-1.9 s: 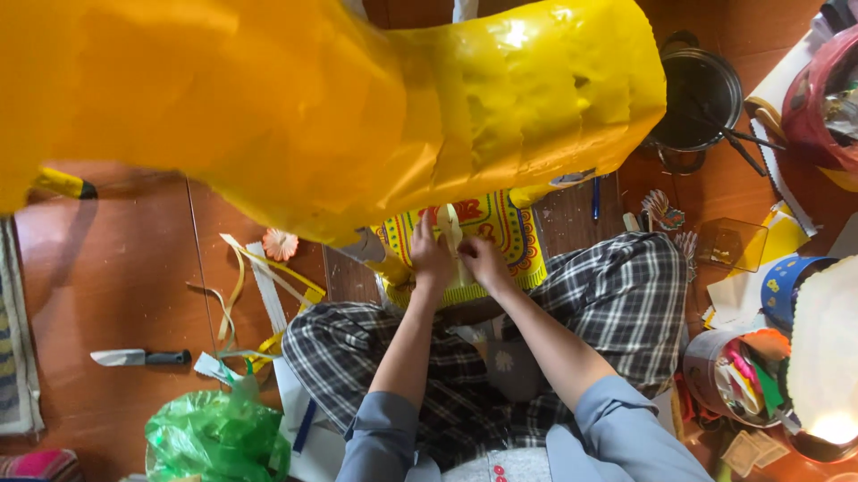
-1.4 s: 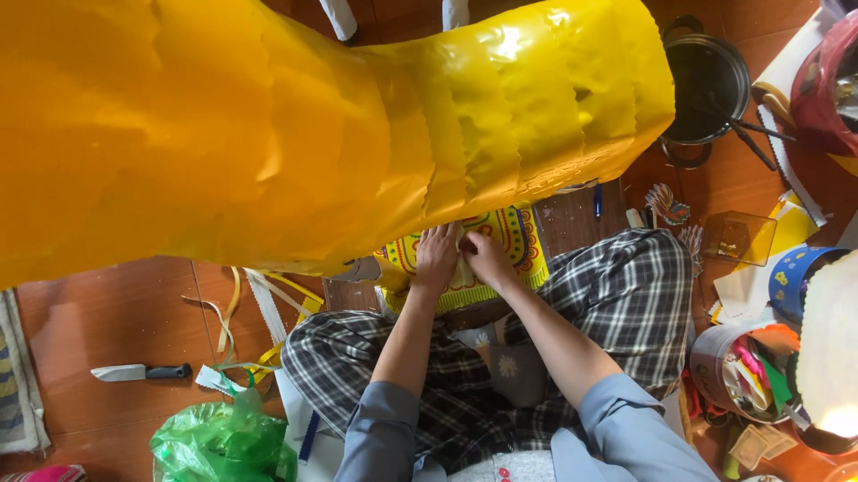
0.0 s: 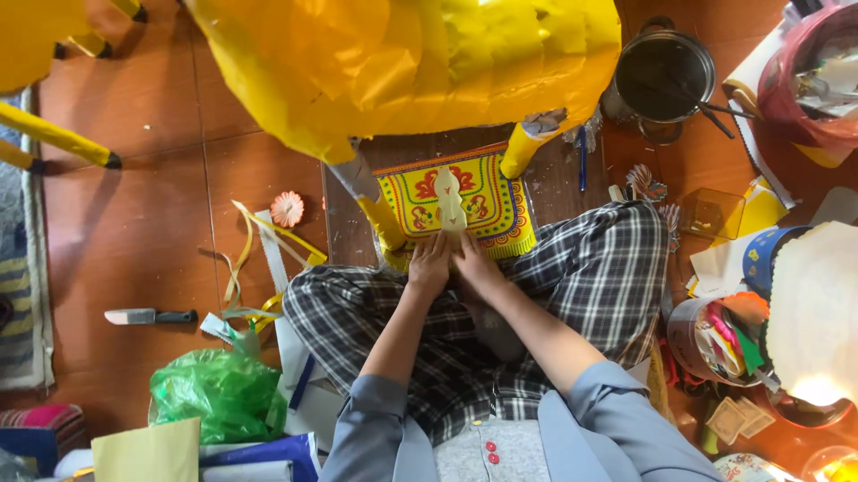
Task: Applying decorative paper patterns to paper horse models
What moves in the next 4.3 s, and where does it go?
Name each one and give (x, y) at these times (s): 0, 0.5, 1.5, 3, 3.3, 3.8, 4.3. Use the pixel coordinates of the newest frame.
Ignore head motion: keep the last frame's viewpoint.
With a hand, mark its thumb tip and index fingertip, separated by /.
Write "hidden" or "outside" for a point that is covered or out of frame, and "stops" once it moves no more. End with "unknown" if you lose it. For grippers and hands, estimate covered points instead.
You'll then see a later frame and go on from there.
yellow patterned paper panel with fringe: (453, 209) (454, 213) (457, 215) (466, 217) (473, 282) (452, 267) (462, 180)
cream scalloped paper strip: (450, 205) (447, 219) (462, 160) stops
left hand: (443, 259)/(450, 238) (453, 269)/(466, 251) (440, 271)/(445, 260) (373, 230)/(400, 248) (409, 245)/(405, 230) (373, 218)/(370, 230) (321, 135)/(331, 172)
right hand: (455, 254)/(452, 239) (473, 236)/(458, 210) (452, 248)/(447, 223) (439, 261)/(431, 264) (450, 343)/(445, 341) (502, 232)/(486, 207) (595, 95)/(601, 85)

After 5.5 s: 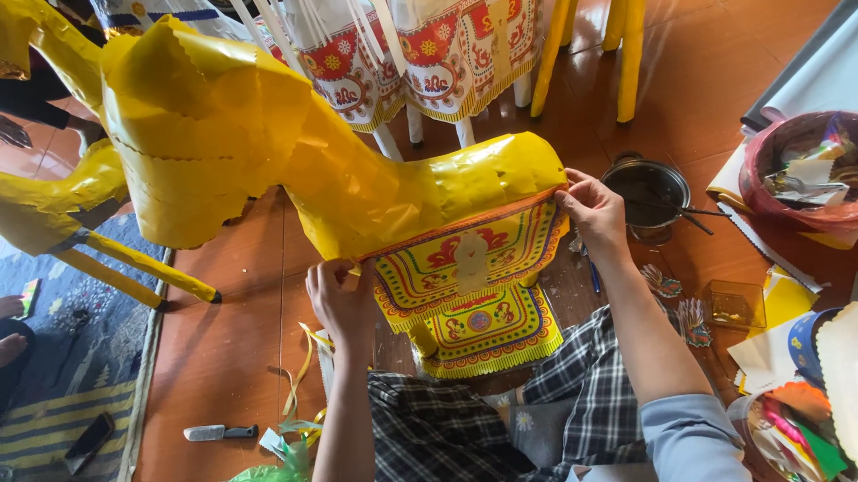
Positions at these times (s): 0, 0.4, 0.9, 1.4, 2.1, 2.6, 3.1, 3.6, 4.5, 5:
cream scalloped paper strip: (471, 261) (471, 261) (471, 261) (471, 261) (471, 261) (471, 261) (456, 274) (466, 262) stops
large yellow paper horse: (409, 201) (409, 201) (409, 201) (409, 201) (408, 204) (406, 208) (416, 205) (423, 201) (447, 188) (447, 188)
left hand: (367, 263)/(352, 268) (498, 208)/(485, 185) (503, 179)/(472, 159) (499, 178)/(469, 161) (502, 173)/(480, 139) (365, 278)/(273, 242) (368, 270)/(280, 220) (364, 270)/(282, 220) (303, 307)/(257, 277) (314, 462)/(312, 461)
right hand: (552, 193)/(561, 198) (550, 194)/(559, 198) (548, 189)/(558, 196) (542, 218)/(534, 204) (576, 238)/(573, 225) (550, 305)/(550, 295) (467, 270)/(454, 251) (495, 238)/(479, 222) (530, 271)/(530, 263) (521, 337)/(521, 334)

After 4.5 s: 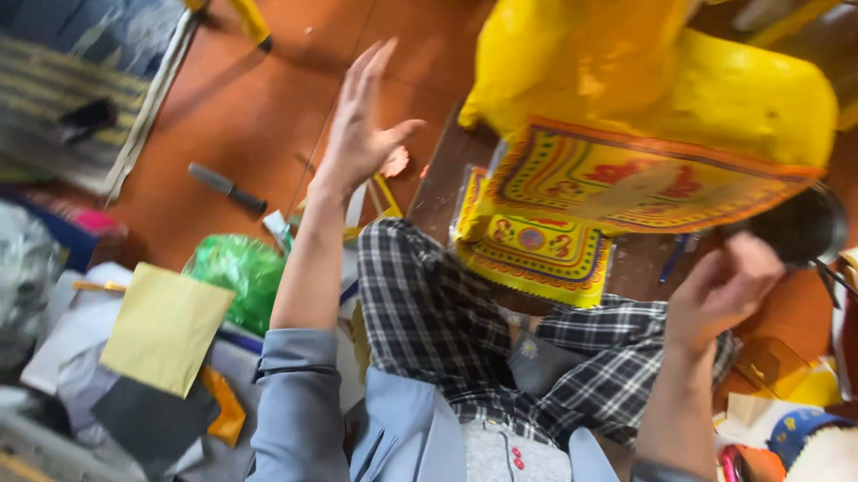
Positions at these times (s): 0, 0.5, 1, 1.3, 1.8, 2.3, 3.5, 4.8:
plain white paper piece: (336, 277) (336, 277) (336, 277) (338, 269) (317, 269) (338, 286) hidden hidden
left hand: (418, 126)/(387, 53) (314, 265)/(312, 263) (300, 309)/(290, 284) (336, 284)/(311, 273) (305, 281)/(298, 279) (486, 253)/(494, 249) (483, 261)/(461, 254) (481, 254)/(463, 250)
right hand: (719, 254)/(723, 245) (579, 282)/(581, 279) (571, 291)/(570, 287) (568, 293)/(568, 290) (572, 297)/(572, 289) (654, 319)/(661, 311) (775, 404)/(772, 397) outside

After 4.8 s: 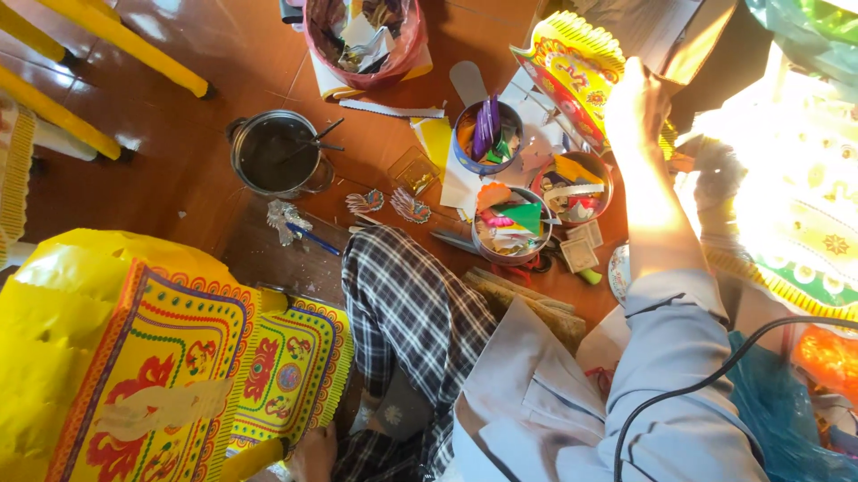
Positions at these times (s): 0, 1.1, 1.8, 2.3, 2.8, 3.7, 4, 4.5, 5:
scalloped decorative sheet with white back: (579, 83) (580, 72) (596, 140) stops
blue round tin of colored paper: (487, 137) (487, 137) (487, 137) (480, 121) (454, 102) stops
pale pink round tin of paper cutouts: (511, 225) (511, 225) (511, 225) (511, 225) (511, 225) (573, 238) (530, 236) (505, 208) (505, 208)
right hand: (630, 76)/(625, 75) (644, 79)/(642, 52) (577, 170)/(571, 155) (498, 159)/(495, 163) (466, 154)/(471, 126) (604, 220)/(606, 220) (568, 239)/(563, 226) (553, 223)/(552, 215) (541, 235)/(541, 244)

